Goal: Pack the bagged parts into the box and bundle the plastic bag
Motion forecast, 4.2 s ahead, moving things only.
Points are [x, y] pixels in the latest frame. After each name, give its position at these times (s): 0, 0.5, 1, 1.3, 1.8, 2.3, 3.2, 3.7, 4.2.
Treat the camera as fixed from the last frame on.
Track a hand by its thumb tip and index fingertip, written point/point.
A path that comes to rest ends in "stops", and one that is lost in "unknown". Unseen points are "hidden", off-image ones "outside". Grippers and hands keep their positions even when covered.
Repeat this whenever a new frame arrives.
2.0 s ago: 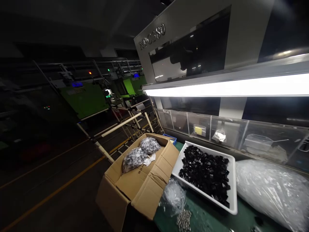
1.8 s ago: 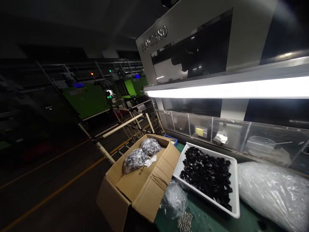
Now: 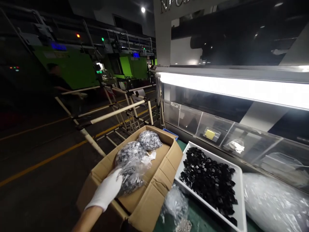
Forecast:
clear bag of dark parts: [130, 177] [126, 168] stops
cardboard divider sheet: [145, 175] [149, 169] [146, 160] [144, 154] [140, 158] [149, 175] [149, 175] [149, 171] [149, 168]
left hand: [120, 174]/[123, 170] [161, 172]/[164, 167] unknown

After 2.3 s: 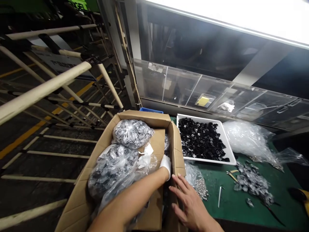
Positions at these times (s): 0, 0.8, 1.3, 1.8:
left hand: [172, 178]/[174, 165] [169, 184]/[175, 173] unknown

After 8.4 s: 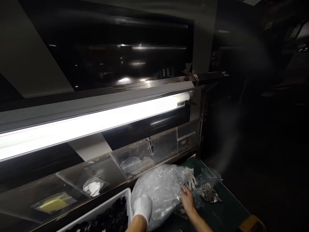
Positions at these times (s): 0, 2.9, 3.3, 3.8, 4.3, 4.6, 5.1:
large plastic bag of translucent parts: [160, 192] [151, 201] [151, 203] [153, 205] [151, 205] [151, 216] [146, 207]
left hand: [151, 204]/[148, 201] [127, 209]/[127, 201] [127, 209]/[127, 201] [126, 210]/[127, 203] [123, 208]/[125, 199] [116, 227]/[119, 217] [154, 231]/[155, 222]
right hand: [179, 189]/[179, 187] [161, 211]/[168, 180] [167, 203]/[169, 186] [180, 197]/[182, 190] [175, 156]/[173, 155] [155, 153]/[153, 152] [140, 155]/[141, 153]

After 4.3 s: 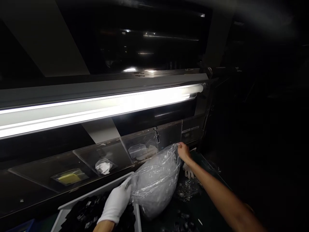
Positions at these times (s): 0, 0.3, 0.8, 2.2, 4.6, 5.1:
large plastic bag of translucent parts: [155, 184] [157, 192] [153, 184] [155, 181] [157, 183] [152, 179]
left hand: [131, 184]/[133, 177] [126, 198]/[128, 190] [160, 203]/[159, 197] [128, 175]/[130, 183] [137, 176]/[135, 176] [125, 164]/[125, 167]
right hand: [179, 145]/[177, 145] [161, 140]/[159, 140] [148, 141]/[148, 140] [164, 157]/[163, 158] [162, 159]/[160, 157] [162, 149]/[162, 150]

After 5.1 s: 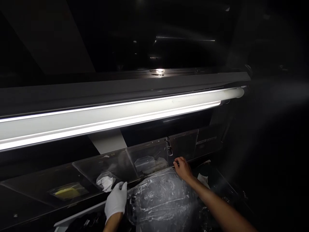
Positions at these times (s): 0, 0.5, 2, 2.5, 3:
large plastic bag of translucent parts: [162, 203] [168, 210] [168, 203] stops
left hand: [130, 181]/[129, 184] [147, 227]/[143, 210] unknown
right hand: [174, 163]/[173, 164] [185, 200]/[182, 178] unknown

